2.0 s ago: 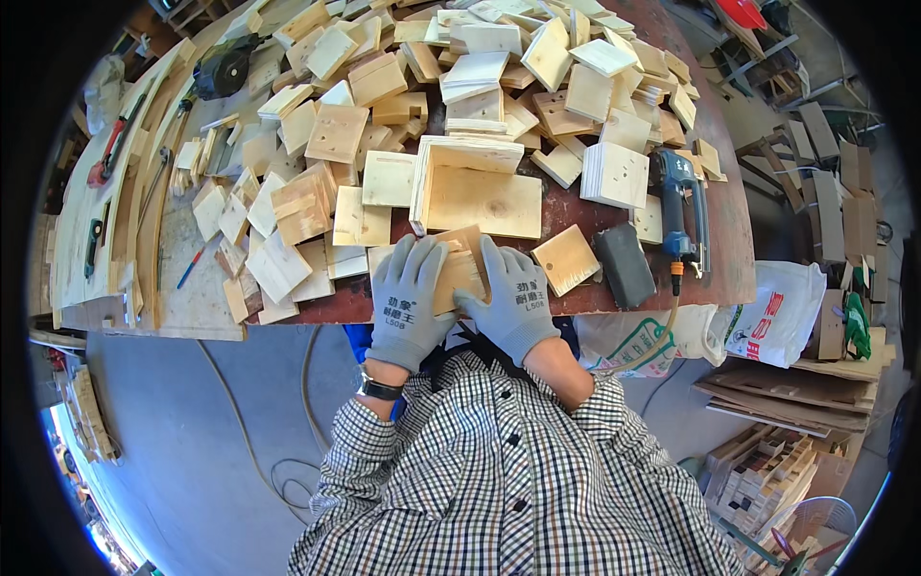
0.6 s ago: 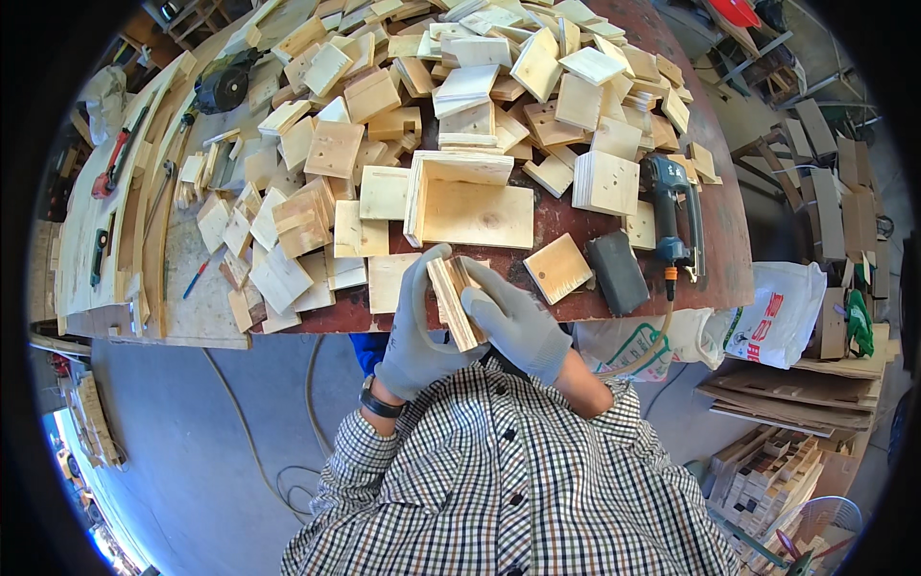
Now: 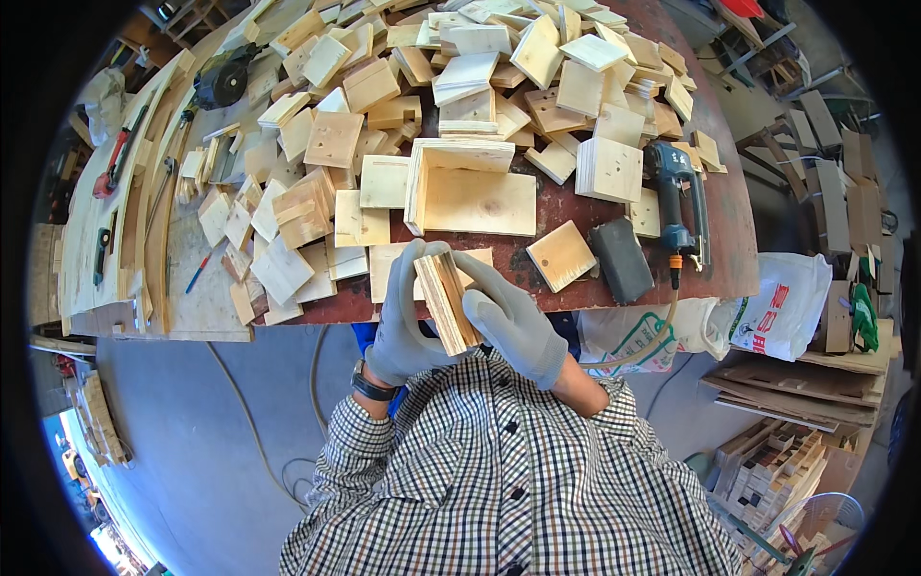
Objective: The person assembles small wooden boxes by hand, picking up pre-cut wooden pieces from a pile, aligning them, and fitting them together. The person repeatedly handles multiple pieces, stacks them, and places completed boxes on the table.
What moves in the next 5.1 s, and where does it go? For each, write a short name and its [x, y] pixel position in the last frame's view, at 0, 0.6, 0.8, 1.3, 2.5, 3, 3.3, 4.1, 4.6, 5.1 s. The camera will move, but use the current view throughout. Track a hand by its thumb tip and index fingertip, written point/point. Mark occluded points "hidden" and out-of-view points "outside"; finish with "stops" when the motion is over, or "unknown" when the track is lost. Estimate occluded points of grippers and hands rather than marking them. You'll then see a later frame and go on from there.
stack of plywood squares: [448, 302] [470, 295] [466, 300] [471, 298] [439, 303] [431, 291] [464, 290] [470, 241] [458, 187] [449, 190]
small wood chip: hidden hidden hidden hidden [477, 307] [537, 288] hidden hidden hidden hidden
left hand: [480, 341]/[415, 244] [489, 333]/[452, 247] [487, 332]/[445, 249] [501, 334]/[453, 254] [457, 320]/[429, 315] [476, 319]/[391, 248] [479, 310]/[423, 234] [410, 245]/[469, 241] [444, 236]/[441, 182] [431, 227]/[436, 192]
right hand: [465, 299]/[458, 258] [450, 339]/[452, 255] [450, 344]/[448, 258] [467, 310]/[456, 264] [476, 339]/[478, 322] [548, 305]/[552, 290] [489, 361]/[517, 270] [496, 276]/[514, 238] [473, 189]/[476, 206] [460, 229]/[484, 189]

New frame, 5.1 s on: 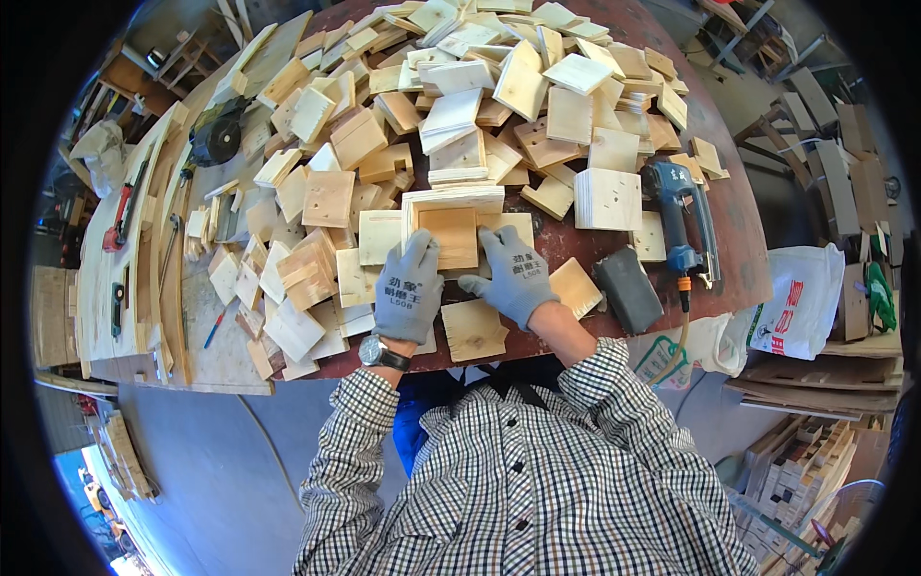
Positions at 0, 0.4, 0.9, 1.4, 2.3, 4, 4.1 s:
thin wood square with a dark knot: [473, 330] [473, 330] [473, 330] [473, 330] [470, 351] [445, 234] [445, 235]
left hand: [435, 276]/[435, 242] [432, 277]/[439, 246] [440, 279]/[441, 245] [438, 274]/[440, 245] [455, 359]/[434, 320] [434, 277]/[425, 240] [434, 277]/[425, 241]
right hand: [463, 276]/[483, 232] [474, 275]/[481, 233] [483, 270]/[484, 228] [488, 306]/[488, 253] [501, 385]/[484, 334] [456, 280]/[489, 228] [455, 280]/[489, 229]

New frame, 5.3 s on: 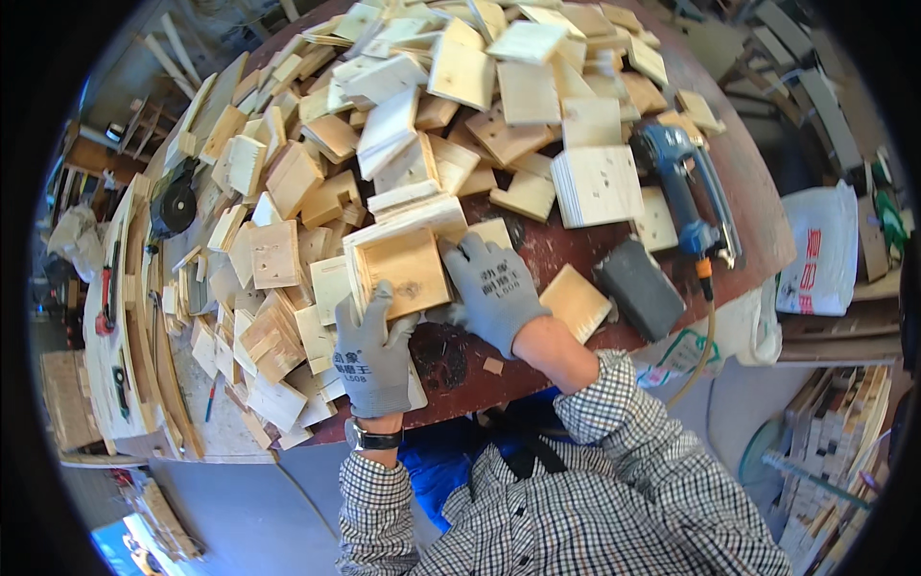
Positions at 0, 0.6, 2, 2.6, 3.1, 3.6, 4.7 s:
thin wood square with a dark knot: [403, 272] [418, 269] [411, 269] [432, 282] [428, 263] [413, 265] [408, 264]
left hand: [408, 319]/[383, 286] [414, 323]/[375, 268] [408, 324]/[388, 280] [405, 323]/[371, 269] [419, 317]/[378, 267] stops
right hand: [439, 311]/[454, 256] [422, 318]/[442, 227] [440, 307]/[461, 249] [442, 307]/[470, 259] [441, 315]/[474, 256] [437, 304]/[458, 255] [560, 344]/[581, 292]

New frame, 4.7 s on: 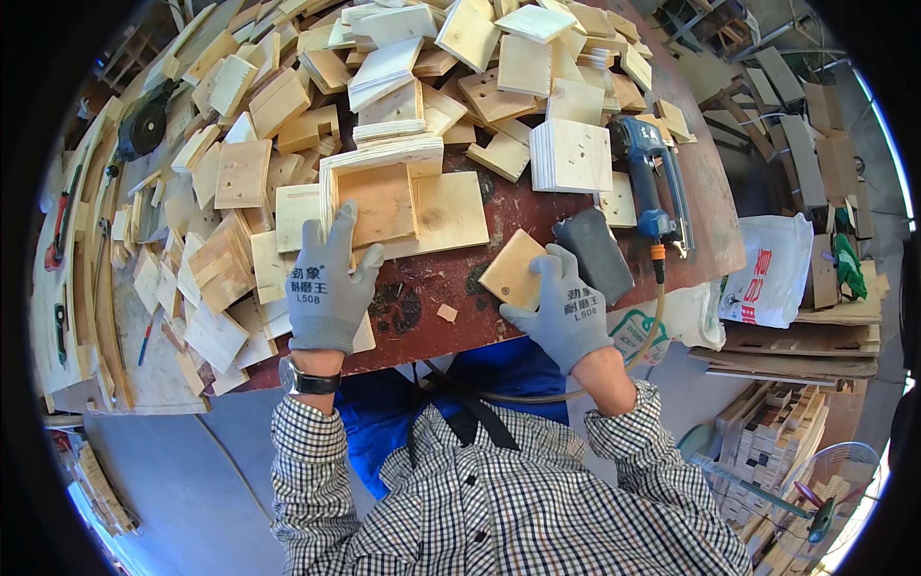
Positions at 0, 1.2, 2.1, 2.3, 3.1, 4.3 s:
orange-tan wood square with a rough edge: [518, 271] [372, 204] [365, 207] [369, 205] [378, 200] [375, 199]
thick pale layered wood block: [571, 156] [571, 156] [571, 156] [571, 156] [567, 150] [455, 208]
left hand: [374, 249]/[347, 205] [368, 253]/[349, 203] [352, 255]/[342, 204] [357, 253]/[339, 200] [384, 255]/[363, 195] [401, 222]/[365, 199]
right hand: [513, 305]/[540, 256] [402, 252]/[428, 204] [398, 254]/[414, 201] [394, 252]/[416, 204] [534, 176]/[601, 135] [478, 250]/[443, 179]

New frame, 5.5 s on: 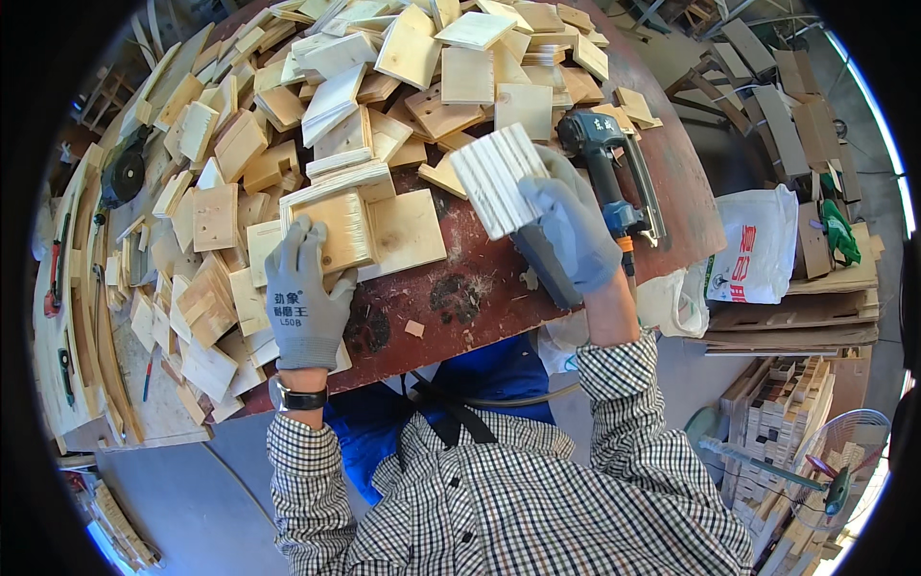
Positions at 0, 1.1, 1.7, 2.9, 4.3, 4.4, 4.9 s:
stack of plywood squares: [343, 239] [340, 241] [339, 251] [350, 244] [381, 240] [388, 243] [381, 264]
orange-tan wood square with a rough edge: [335, 232] [334, 236] [337, 243] [347, 236] [399, 220] [406, 223] [408, 253]
thick pale layered wood block: [502, 180] [480, 221] stops
left hand: [339, 279]/[318, 227] [339, 284]/[321, 235] [338, 293]/[289, 244] [350, 285]/[327, 253] [403, 310]/[365, 273] [407, 308]/[369, 271] [396, 312]/[342, 264]
right hand: [519, 189]/[513, 154] [469, 255]/[498, 189] [376, 287]/[379, 204] [359, 218]/[374, 231] [363, 275]/[403, 208] [369, 278]/[411, 213] [382, 322]/[423, 226]

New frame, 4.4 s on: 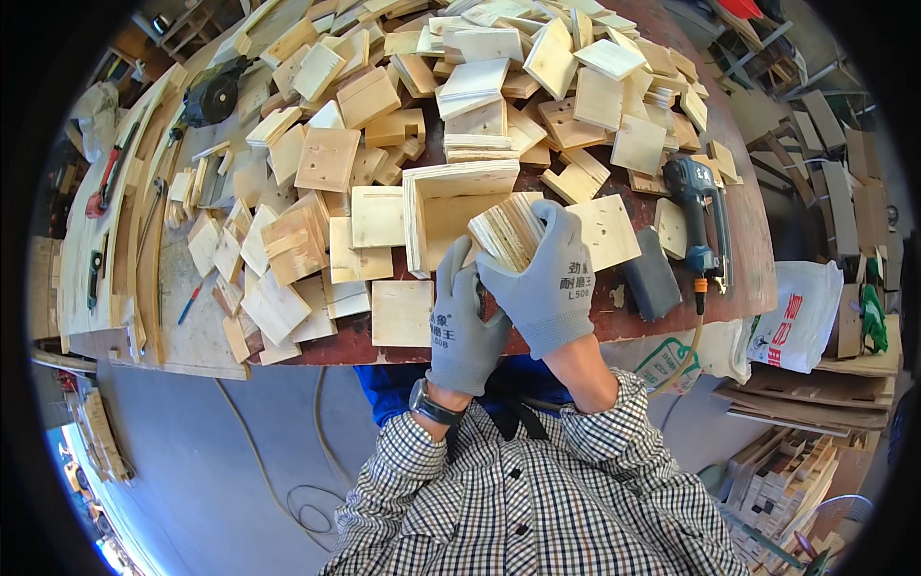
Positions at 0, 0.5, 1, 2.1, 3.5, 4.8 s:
stack of plywood squares: [508, 232] [494, 250] [502, 246] [492, 277] [506, 282] [481, 229]
orange-tan wood square with a rough edge: [530, 219] [522, 247] [529, 243] [518, 276] [535, 285] [506, 223]
pale cream wood square: [377, 216] [377, 216] [377, 216] [377, 216] [377, 216] [451, 238]
left hand: [506, 298]/[482, 254] [492, 299]/[452, 240] [483, 300]/[458, 239] [504, 327]/[468, 258] [393, 306]/[372, 257] [457, 272]/[460, 186]
right hand: [483, 260]/[539, 211] [484, 305]/[545, 226] [496, 302]/[546, 232] [528, 288]/[521, 267] [549, 297]/[568, 241] [490, 274]/[525, 190]

